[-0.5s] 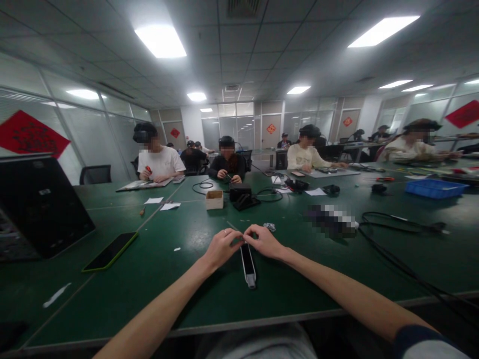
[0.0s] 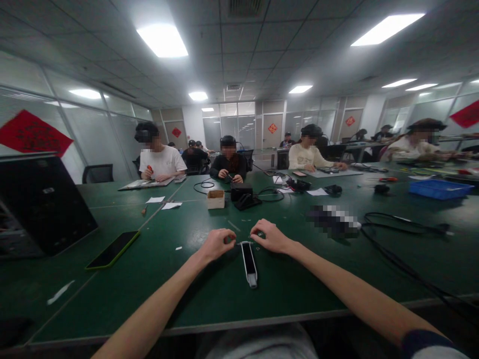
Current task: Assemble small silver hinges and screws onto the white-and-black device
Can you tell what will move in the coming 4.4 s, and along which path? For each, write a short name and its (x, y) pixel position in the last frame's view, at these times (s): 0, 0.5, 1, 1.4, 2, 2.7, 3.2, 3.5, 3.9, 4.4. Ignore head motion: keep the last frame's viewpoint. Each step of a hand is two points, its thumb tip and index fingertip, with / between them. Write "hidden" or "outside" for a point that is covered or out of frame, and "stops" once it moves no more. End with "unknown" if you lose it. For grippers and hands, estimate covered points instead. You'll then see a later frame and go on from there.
right hand: (252, 237)/(252, 238) (253, 245)/(253, 245) (257, 233)/(255, 234) (251, 236)/(251, 238) (256, 242)/(256, 243) (255, 243)/(257, 245) (255, 245)/(255, 244) (252, 246)/(252, 245) (261, 238)/(261, 237) (264, 236)/(263, 238)

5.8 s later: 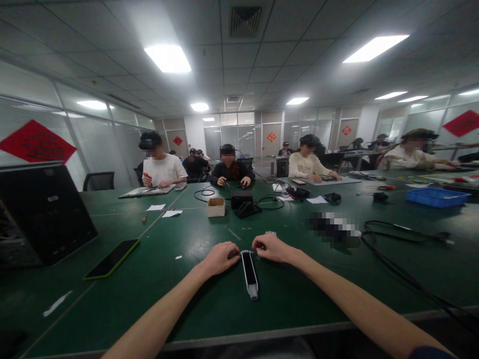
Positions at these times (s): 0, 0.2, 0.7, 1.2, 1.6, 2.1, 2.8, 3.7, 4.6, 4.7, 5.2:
small silver screw: hidden hidden hidden hidden hidden (260, 246) (260, 245) (243, 246) (236, 252) stops
right hand: (259, 250)/(254, 251) (259, 251)/(254, 252) (257, 251)/(253, 252) (257, 252)/(254, 252) (254, 254)/(251, 253) (264, 245)/(262, 246) (260, 246)/(262, 247) (245, 246)/(245, 248) (256, 242)/(256, 244) (256, 244)/(256, 245) (258, 252)/(254, 253)

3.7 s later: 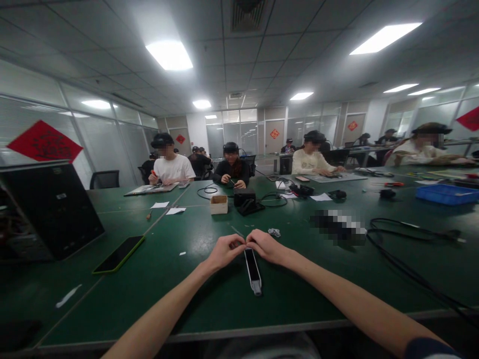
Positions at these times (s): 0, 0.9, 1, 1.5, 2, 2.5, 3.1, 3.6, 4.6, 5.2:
left hand: (247, 246)/(246, 247) (237, 252)/(240, 251) (239, 252)/(240, 251) (241, 254)/(239, 253) (241, 254)/(242, 251) (240, 249)/(242, 244) (243, 246)/(244, 244) (247, 248)/(246, 245) (240, 253)/(241, 251) (240, 255)/(238, 251)
right hand: (248, 244)/(248, 246) (259, 240)/(259, 242) (258, 241)/(258, 243) (261, 250)/(257, 251) (259, 251)/(257, 251) (257, 242)/(254, 244) (252, 245)/(249, 244) (246, 245)/(248, 243) (257, 250)/(256, 250) (268, 244)/(266, 243)

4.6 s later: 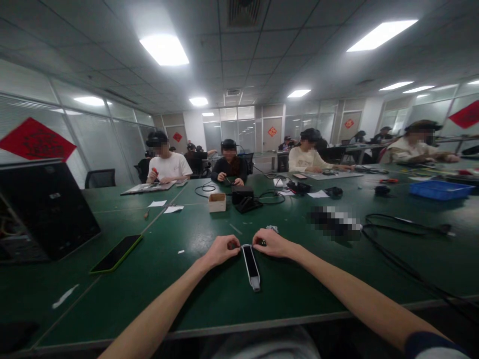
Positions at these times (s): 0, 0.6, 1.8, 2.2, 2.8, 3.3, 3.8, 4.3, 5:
right hand: (255, 247)/(254, 246) (266, 240)/(264, 239) (264, 244)/(259, 237) (262, 247)/(259, 241) (262, 242)/(260, 245) (257, 245)/(253, 245) (256, 248)/(254, 245) stops

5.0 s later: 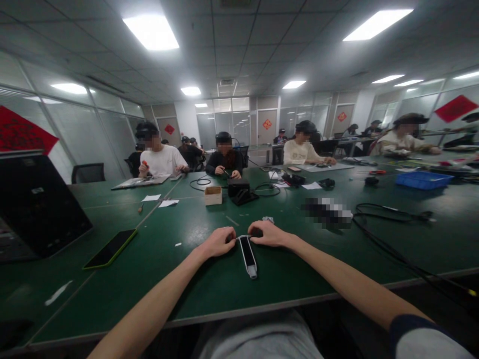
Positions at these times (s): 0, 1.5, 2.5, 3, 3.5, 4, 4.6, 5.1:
small silver hinge: hidden (258, 227) (259, 228) (254, 232) (252, 235) stops
left hand: (234, 241)/(235, 241) (235, 240)/(234, 240) (233, 226)/(221, 239) (236, 236)/(233, 239) (236, 238)/(233, 240) stops
right hand: (251, 240)/(249, 236) (265, 227)/(263, 227) (259, 227)/(261, 227) (257, 233)/(255, 232) (257, 236)/(254, 236) (258, 235)/(253, 236) (255, 238)/(250, 237) (254, 239)/(252, 237)

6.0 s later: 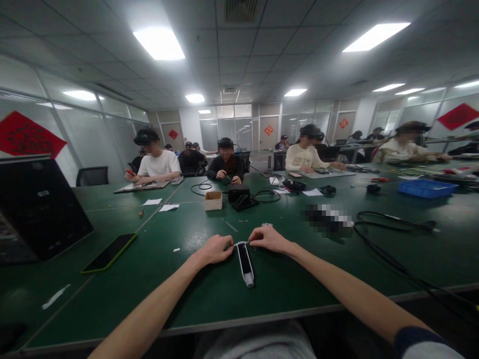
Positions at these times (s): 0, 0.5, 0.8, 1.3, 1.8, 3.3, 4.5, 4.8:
left hand: (232, 248)/(233, 249) (233, 247)/(232, 248) (233, 247)/(233, 248) (234, 246)/(233, 247) (231, 238)/(226, 244) (242, 245)/(242, 244) (236, 247)/(234, 247) (237, 247)/(237, 242)
right hand: (250, 244)/(250, 243) (248, 245)/(246, 241) (247, 246)/(244, 240) (266, 228)/(264, 228) (264, 236)/(261, 240) (243, 244)/(243, 243) (251, 244)/(249, 244) (250, 244)/(248, 245)

